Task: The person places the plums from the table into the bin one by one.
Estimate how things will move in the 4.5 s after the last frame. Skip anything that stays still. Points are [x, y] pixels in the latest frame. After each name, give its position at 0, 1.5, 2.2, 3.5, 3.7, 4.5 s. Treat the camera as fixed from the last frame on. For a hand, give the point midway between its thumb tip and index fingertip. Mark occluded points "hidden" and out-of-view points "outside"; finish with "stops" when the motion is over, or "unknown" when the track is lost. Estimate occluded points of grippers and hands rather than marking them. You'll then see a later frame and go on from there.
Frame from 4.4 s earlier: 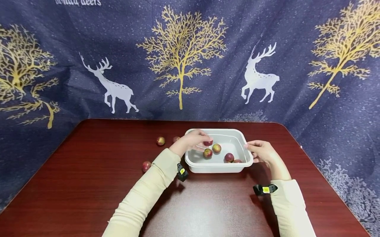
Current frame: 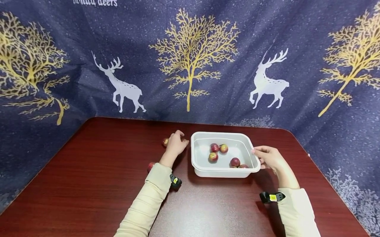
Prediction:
red plum with yellow patch: hidden [184, 140] [186, 135] [214, 141] [218, 145] [221, 154]
left hand: [185, 138] [183, 138] [183, 132] [213, 140] [216, 143] [223, 153]

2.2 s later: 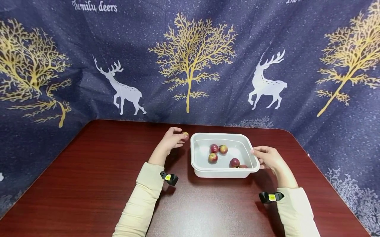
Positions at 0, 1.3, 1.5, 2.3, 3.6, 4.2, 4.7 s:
red plum with yellow patch: [185, 136] [212, 142] [216, 145] [220, 154] [224, 161] stops
left hand: [183, 134] [212, 141] [215, 144] [222, 153] [220, 145] [212, 139] [201, 140]

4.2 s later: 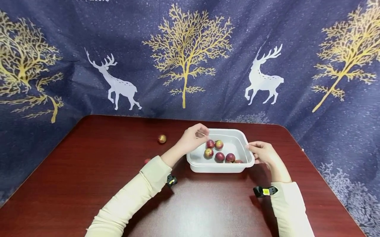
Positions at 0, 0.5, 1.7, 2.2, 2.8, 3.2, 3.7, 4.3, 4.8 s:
red plum: [147, 162] [147, 162] [147, 162] [147, 162] [149, 164] [148, 164] [153, 162] [159, 159] [164, 158]
left hand: [208, 136] [197, 136] [165, 156] [154, 166] [147, 167] [147, 167] [154, 166] [160, 162] [164, 158]

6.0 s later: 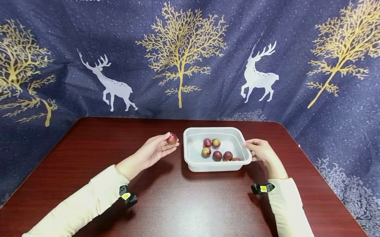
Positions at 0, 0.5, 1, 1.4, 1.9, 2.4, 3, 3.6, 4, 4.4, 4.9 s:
red plum: [172, 139] [185, 133] [196, 135] [203, 137] [205, 140] [215, 149] stops
left hand: [171, 137] [183, 130] unknown

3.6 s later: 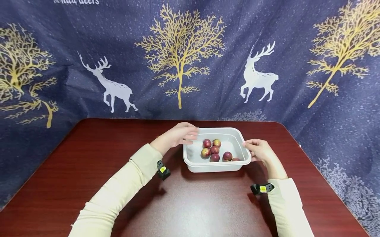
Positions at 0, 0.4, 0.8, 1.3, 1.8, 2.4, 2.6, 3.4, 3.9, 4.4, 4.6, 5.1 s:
yellow and red plum: [159, 140] [159, 140] [159, 140] [159, 140] [159, 140] [159, 139] [160, 139] [164, 140] [166, 137] [168, 136] [169, 135] [176, 131]
left hand: [197, 130] [187, 127] [178, 125] [170, 128] [162, 129] [160, 133] [160, 135] [164, 137] [165, 134] [168, 132] [169, 131] [175, 126]

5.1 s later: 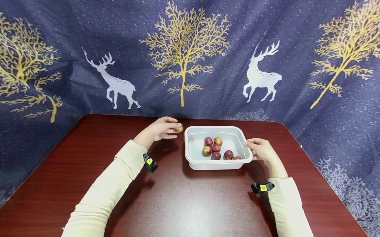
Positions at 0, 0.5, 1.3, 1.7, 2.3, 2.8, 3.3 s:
yellow and red plum: [179, 128] [186, 124] [199, 132] [202, 135] [204, 139] [198, 143] [198, 143]
left hand: [178, 123] [186, 119] [200, 128] [204, 131] [205, 134] [203, 133] [200, 128]

